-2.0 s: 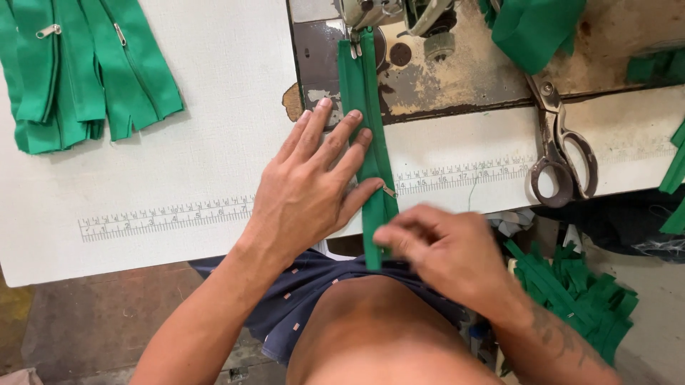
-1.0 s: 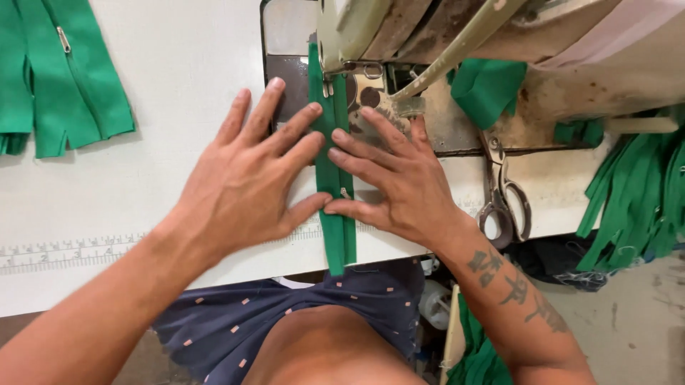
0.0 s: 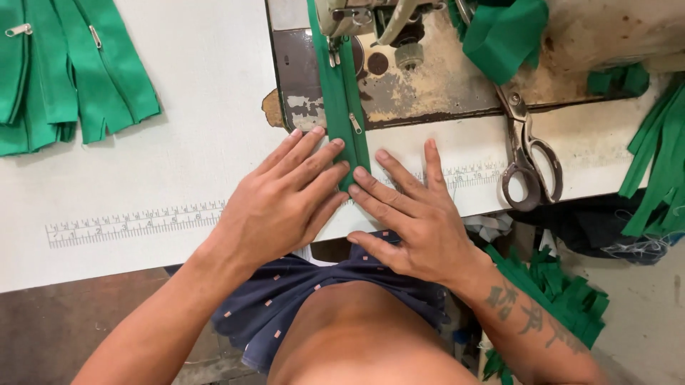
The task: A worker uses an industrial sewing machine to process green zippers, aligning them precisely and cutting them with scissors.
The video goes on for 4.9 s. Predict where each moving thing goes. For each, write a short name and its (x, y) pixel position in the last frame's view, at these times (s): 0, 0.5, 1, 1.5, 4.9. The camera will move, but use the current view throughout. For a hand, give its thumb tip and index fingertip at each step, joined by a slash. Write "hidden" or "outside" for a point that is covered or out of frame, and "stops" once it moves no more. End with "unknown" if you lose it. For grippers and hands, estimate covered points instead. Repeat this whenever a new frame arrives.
green zipper with metal slider: (339, 91) (340, 99) (340, 98) (340, 96) outside
left hand: (346, 195)/(347, 165) (348, 191)/(345, 169) (343, 198)/(345, 168) (344, 173)/(339, 136) outside
right hand: (348, 234)/(349, 187) (367, 223)/(358, 177) (355, 232)/(348, 182) (350, 227)/(344, 178) unknown

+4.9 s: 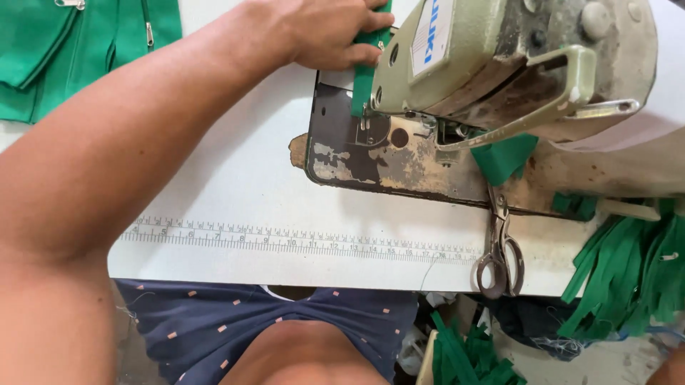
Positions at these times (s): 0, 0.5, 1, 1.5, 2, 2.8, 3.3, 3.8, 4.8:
green zipper with metal slider: (371, 48) outside (278, 93) (206, 302) (284, 235) (249, 224) (341, 216) (327, 221) (315, 213)
large metal scissors: (500, 230) (500, 230) (503, 254) (502, 283) (404, 340) (452, 282) (513, 218) (513, 218) (423, 316)
left hand: (385, 60)/(391, 22) (388, 30)/outside (332, 170)/(311, 104) (314, 282)/(303, 244) (282, 269)/(298, 250) (305, 267)/(287, 229) (355, 295)/(364, 280) (323, 222)/(330, 168) (307, 135)/(304, 143)

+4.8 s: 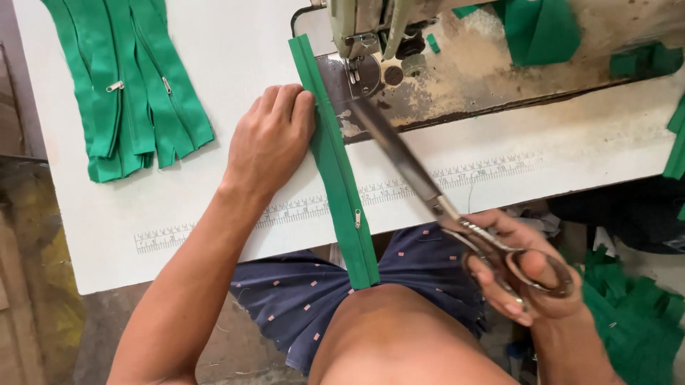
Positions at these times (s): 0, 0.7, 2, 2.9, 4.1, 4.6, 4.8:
green zipper with metal slider: (335, 166) (339, 165) (345, 171) (324, 178) stops
large metal scissors: (455, 219) (410, 210) (530, 129) stops
green fabric strip: hidden hidden (559, 22) (408, 218) (412, 248) (410, 243) (400, 243)
left hand: (301, 100)/(301, 108) (306, 111)/(303, 108) (375, 207)/(363, 153) (388, 232)/(401, 214) (388, 228)/(371, 168) (394, 233)/(391, 224) (379, 218)/(380, 226)
right hand: (532, 258)/(468, 222) (451, 250)/(423, 220) (596, 38)/(597, 21) (416, 238)/(423, 195) (413, 216)/(408, 198) (403, 226)/(406, 207) (398, 227)/(395, 199)

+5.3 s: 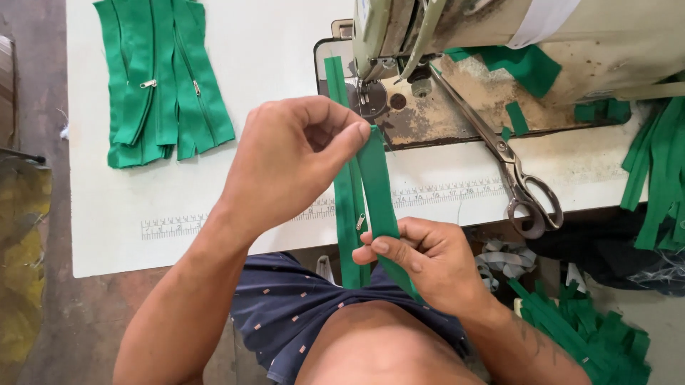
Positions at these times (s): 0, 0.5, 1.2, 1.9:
green zipper with metal slider: (347, 187) (347, 187) (343, 168) (343, 170)
green fabric strip: (381, 209) (373, 209) (366, 206) (362, 208)
left hand: (363, 127)/(358, 145) (352, 117)/(348, 121) stops
right hand: (375, 243)/(365, 242) (376, 258)/(378, 268) (372, 260)/(372, 267) (363, 263)/(366, 272)

